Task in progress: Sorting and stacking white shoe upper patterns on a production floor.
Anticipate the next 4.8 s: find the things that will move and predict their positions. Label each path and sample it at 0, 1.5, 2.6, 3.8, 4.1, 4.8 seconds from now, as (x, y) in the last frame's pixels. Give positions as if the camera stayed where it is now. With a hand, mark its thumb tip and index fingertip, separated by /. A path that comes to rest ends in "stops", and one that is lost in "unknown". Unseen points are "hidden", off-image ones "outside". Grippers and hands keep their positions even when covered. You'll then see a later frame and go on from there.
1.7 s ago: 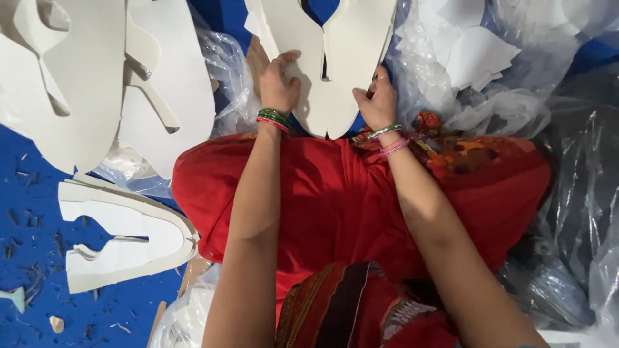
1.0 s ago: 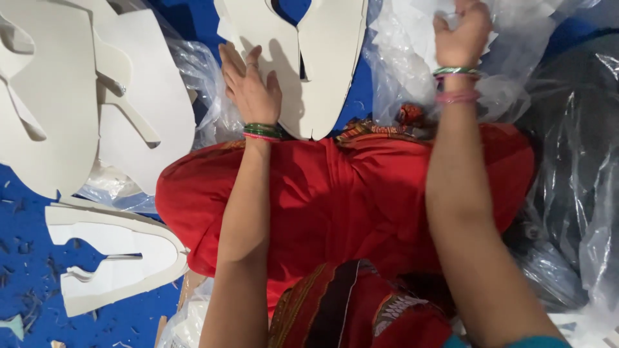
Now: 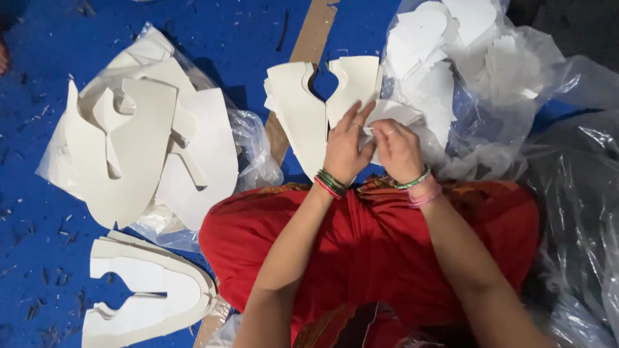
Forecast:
cream U-shaped shoe upper: (317, 126) (319, 133) (322, 117) (324, 142) (326, 140) (311, 123)
small white toe piece: (389, 118) (274, 123) (317, 143) (288, 125) (291, 126) (319, 154)
left hand: (373, 143)/(368, 98) (273, 126)/(270, 124) (306, 142)/(295, 135) (275, 128)/(271, 126) (278, 126)/(273, 120) (308, 150)/(300, 139)
right hand: (379, 130)/(375, 125) (346, 141)/(356, 125) (329, 143)/(334, 135) (346, 146)/(353, 142) (346, 144)/(358, 128) (327, 152)/(332, 134)

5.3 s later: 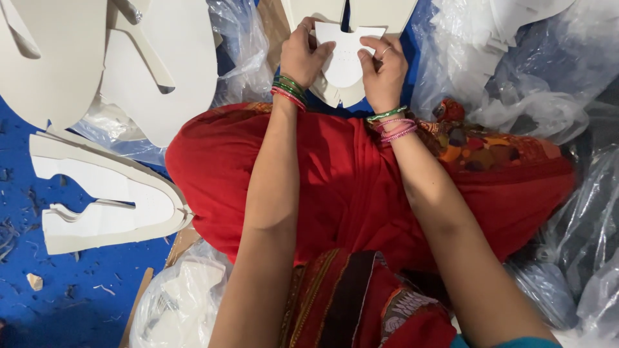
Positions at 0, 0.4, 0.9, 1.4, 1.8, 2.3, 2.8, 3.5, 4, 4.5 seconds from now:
cream U-shaped shoe upper: (48, 43) (48, 43) (48, 43) (48, 43) (48, 43) (48, 43) (48, 43) outside (393, 67) (362, 52)
left hand: (332, 44)/(318, 23) (330, 47)/(317, 27) (330, 45)/(317, 25) (331, 44)/(317, 22) (331, 48)/(317, 22) (331, 49)/(320, 19) (292, 10)/outside (76, 28)/(46, 4) outside (323, 41)/outside
right hand: (362, 53)/(363, 41) (357, 59)/(360, 46) (359, 57)/(363, 40) (359, 57)/(363, 40) (358, 58)/(362, 41) (356, 57)/(369, 36) (342, 77)/(350, 36) (321, 85)/(326, 44) (434, 33)/outside (380, 55)/(391, 36)

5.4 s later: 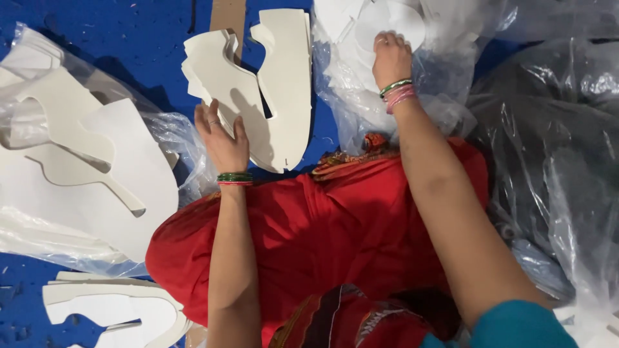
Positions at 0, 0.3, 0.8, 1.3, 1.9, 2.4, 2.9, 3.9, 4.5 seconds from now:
small white toe piece: (389, 25) (386, 27) (388, 11) (353, 91) (337, 62) (266, 120) (226, 122) (274, 137) (275, 140)
small white toe piece: hidden hidden hidden (433, 41) (425, 87) stops
left hand: (238, 120)/(212, 102) (240, 123)/(222, 102) (272, 109)/(264, 88) (337, 87)/(335, 69) (312, 78)/(317, 82) (253, 128)/(248, 125) (203, 131)/(197, 128) (258, 135)/(245, 134) (260, 141)/(244, 133)
right hand: (382, 51)/(378, 46) (363, 53)/(364, 47) outside (458, 62)/(459, 56) (345, 100)/(344, 84) (286, 121)/(283, 108) (307, 125)/(306, 116) (289, 128)/(288, 114) (289, 131)/(288, 119)

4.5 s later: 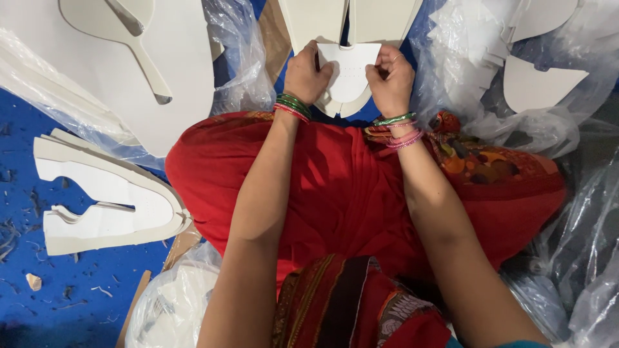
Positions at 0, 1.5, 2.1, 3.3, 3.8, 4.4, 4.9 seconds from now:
off-white U-shaped shoe upper: (153, 68) (153, 68) (153, 68) (153, 68) (153, 68) (148, 66) (259, 102)
small white toe piece: (347, 70) (347, 66) (346, 65) (339, 59) (339, 53) (350, 69) hidden
left hand: (332, 63)/(316, 45) (328, 59)/(309, 30) (330, 57)/(323, 42) (315, 50)/(298, 39) (328, 60)/(316, 24) (151, 95)/(90, 97) (311, 126)/(312, 108)
right hand: (369, 66)/(374, 51) (365, 64)/(367, 43) (365, 60)/(368, 42) (360, 60)/(363, 38) (337, 73)/(353, 36) (346, 106)/(350, 70) (334, 82)/(310, 38)

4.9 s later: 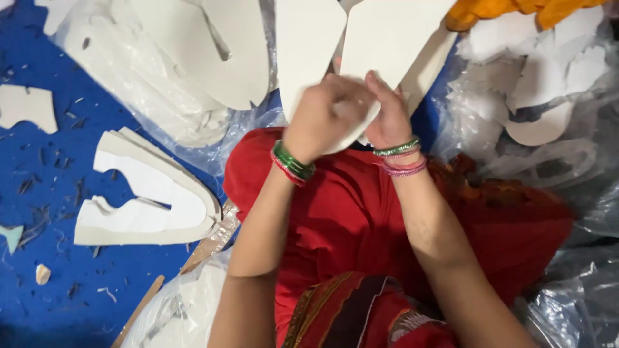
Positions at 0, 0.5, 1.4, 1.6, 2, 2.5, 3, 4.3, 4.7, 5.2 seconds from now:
off-white U-shaped shoe upper: (346, 53) (409, 55) (396, 89) stops
small white toe piece: (540, 128) (540, 128) (568, 121) (575, 119) (561, 112) (591, 84) (498, 75) (380, 123) stops
left hand: (357, 106)/(361, 91) (375, 36)/outside (373, 74)/(367, 49) (375, 76)/(373, 52) (395, 84)/(404, 65) (451, 121)/(466, 107) (481, 87)/(494, 86) (368, 120)/(355, 105) stops
right hand: (377, 78)/(360, 51) (456, 47)/(476, 17) (529, 126)/(548, 112) (531, 128)/(536, 126) (531, 128)/(538, 127) (618, 92)/(612, 98) (575, 116)/(585, 92) (394, 126)/(403, 111) (391, 129)/(398, 120) (391, 129)/(398, 119)

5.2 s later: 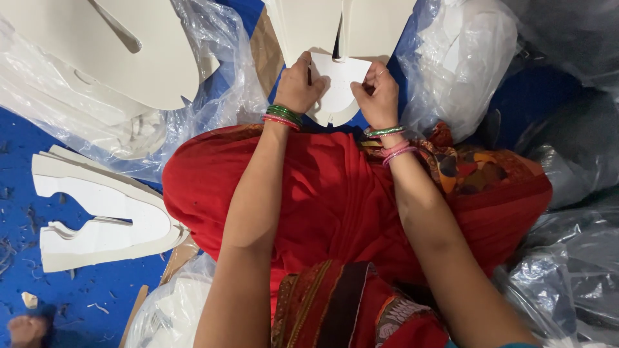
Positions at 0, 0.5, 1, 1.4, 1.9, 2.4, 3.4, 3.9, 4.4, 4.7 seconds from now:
off-white U-shaped shoe upper: (352, 35) (352, 35) (352, 35) (352, 35) (352, 35) (352, 35) (342, 59) (342, 48) stops
small white toe piece: (338, 81) (336, 77) (337, 83) (337, 84) (337, 83) (339, 83) (286, 27) (318, 44) (344, 83) (339, 75)
left hand: (325, 80)/(307, 55) (324, 75)/(309, 64) (321, 74)/(312, 70) (320, 75)/(307, 65) (321, 75)/(304, 54) (321, 77)/(305, 52) (271, 35)/(275, 36) (300, 46)/(299, 43) (330, 83)/(315, 74) (325, 74)/(311, 66)
right hand: (353, 82)/(359, 70) (354, 74)/(361, 63) (357, 78)/(359, 71) (355, 80)/(362, 68) (355, 78)/(363, 65) (357, 75)/(361, 66) (369, 75)/(381, 56) (374, 71)/(381, 61) (360, 77)/(366, 62) (355, 70)/(370, 46)

